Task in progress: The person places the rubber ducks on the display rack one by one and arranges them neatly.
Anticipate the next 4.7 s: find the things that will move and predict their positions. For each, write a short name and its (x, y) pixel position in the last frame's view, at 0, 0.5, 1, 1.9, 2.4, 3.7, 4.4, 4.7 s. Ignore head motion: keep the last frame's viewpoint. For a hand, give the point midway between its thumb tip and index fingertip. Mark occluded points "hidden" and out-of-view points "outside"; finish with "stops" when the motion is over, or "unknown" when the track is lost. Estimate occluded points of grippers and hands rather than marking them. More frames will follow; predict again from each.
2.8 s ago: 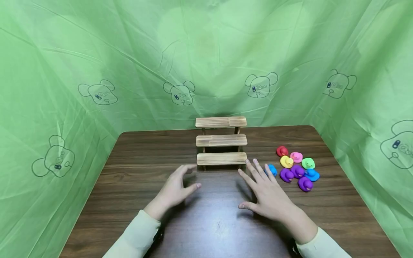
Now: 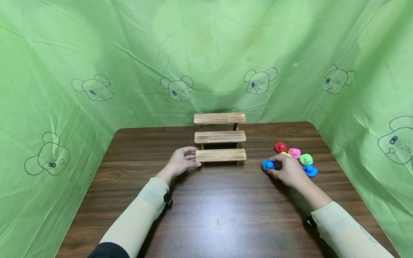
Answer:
blue rubber duck: (268, 166) (256, 156) (236, 152) (207, 154) (204, 155) stops
right hand: (269, 167) (256, 158) (235, 153) (206, 156) (202, 156) (204, 155) (222, 151) (241, 146)

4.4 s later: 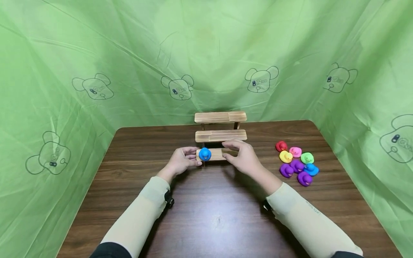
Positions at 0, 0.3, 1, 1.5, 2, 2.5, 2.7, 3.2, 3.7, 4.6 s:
red rubber duck: (281, 146) (281, 146) (281, 146) (281, 146) (281, 146) (281, 146) (282, 144) (282, 140) (265, 139) (241, 150)
right hand: (223, 150) (242, 145) (281, 140) (282, 143) (281, 146) (281, 146) (282, 144) (282, 139) (264, 138) (240, 151)

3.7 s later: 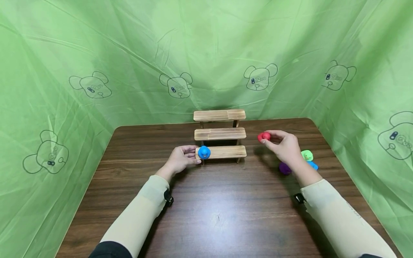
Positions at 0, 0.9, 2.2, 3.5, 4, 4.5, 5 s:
red rubber duck: (264, 137) (240, 148) (221, 152) stops
right hand: (263, 136) (239, 149) (219, 153) (220, 154) (236, 152) (255, 151) (281, 155)

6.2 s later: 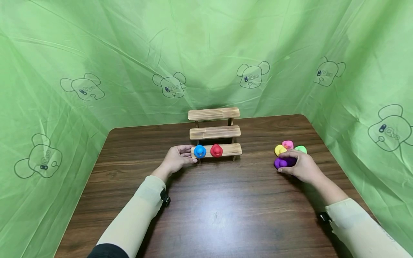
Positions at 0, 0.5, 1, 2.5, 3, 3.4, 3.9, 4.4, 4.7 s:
purple rubber duck: (280, 163) (280, 164) (278, 162) (249, 149) (241, 148) (236, 149) (232, 149) stops
right hand: (280, 164) (281, 166) (279, 164) (249, 150) (240, 149) (235, 149) (231, 150) stops

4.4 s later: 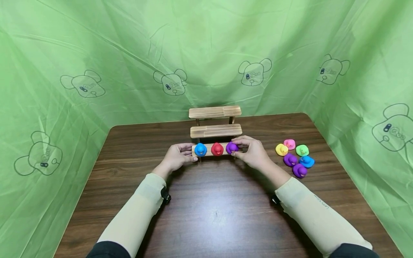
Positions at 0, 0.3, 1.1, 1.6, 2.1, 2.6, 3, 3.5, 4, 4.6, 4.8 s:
yellow rubber duck: (281, 149) (281, 149) (281, 149) (281, 149) (281, 149) (281, 149) (282, 149) (281, 148) (278, 146) (263, 138) (257, 135)
right hand: (231, 149) (232, 149) (256, 146) (273, 145) (284, 147) (283, 150) (284, 150) (284, 149) (280, 148) (266, 139) (259, 135)

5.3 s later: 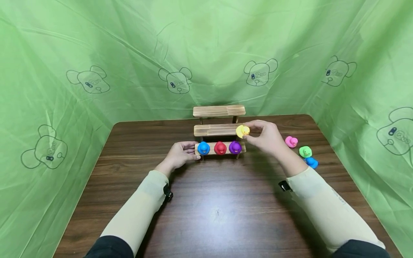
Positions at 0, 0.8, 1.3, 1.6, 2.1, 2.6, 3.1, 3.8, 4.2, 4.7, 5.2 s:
yellow rubber duck: (243, 131) (220, 128) (210, 129) (205, 129) stops
right hand: (244, 132) (219, 128) (208, 128) (204, 128) (202, 129) (204, 128) (216, 128) (241, 131) (263, 131) (284, 134) (294, 136)

